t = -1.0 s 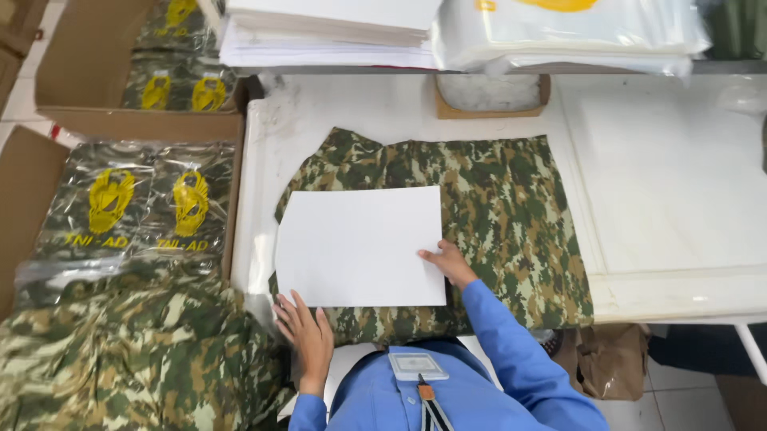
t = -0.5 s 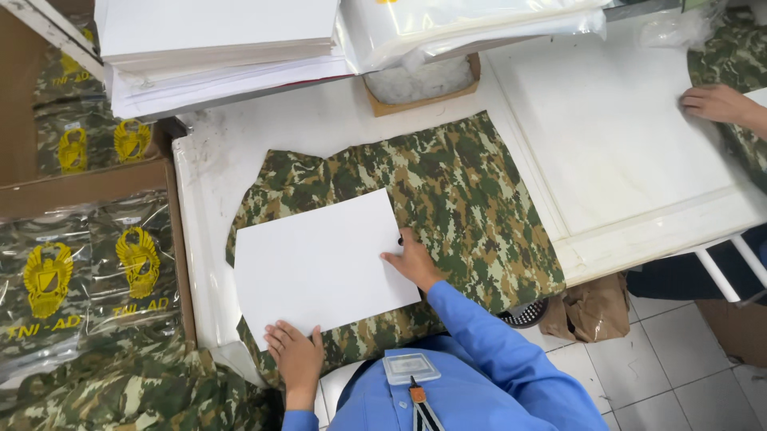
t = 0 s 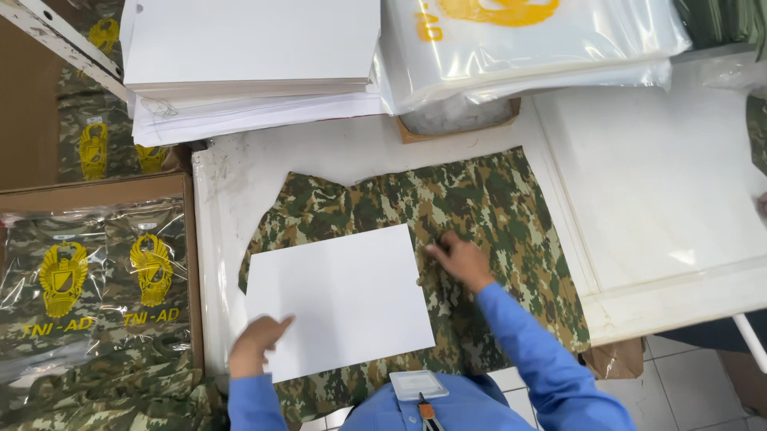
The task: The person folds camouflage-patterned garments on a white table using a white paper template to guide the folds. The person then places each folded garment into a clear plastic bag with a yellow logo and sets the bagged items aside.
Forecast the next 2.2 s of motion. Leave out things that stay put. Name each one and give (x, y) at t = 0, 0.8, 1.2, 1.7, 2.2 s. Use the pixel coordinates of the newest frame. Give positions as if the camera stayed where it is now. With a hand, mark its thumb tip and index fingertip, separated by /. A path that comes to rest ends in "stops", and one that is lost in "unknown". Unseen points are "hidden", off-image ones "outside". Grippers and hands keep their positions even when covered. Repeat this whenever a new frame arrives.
camouflage shirt: (437, 275) (432, 289) (432, 299) (426, 299) (425, 295)
left hand: (295, 320)/(279, 331) (249, 273)/(249, 272) (267, 321)/(275, 306) (260, 291)/(260, 285) (231, 292)/(215, 279)
right hand: (430, 253)/(445, 245) (546, 218)/(537, 212) (427, 250)/(422, 234) (416, 283)/(407, 281) (503, 225)/(512, 206)

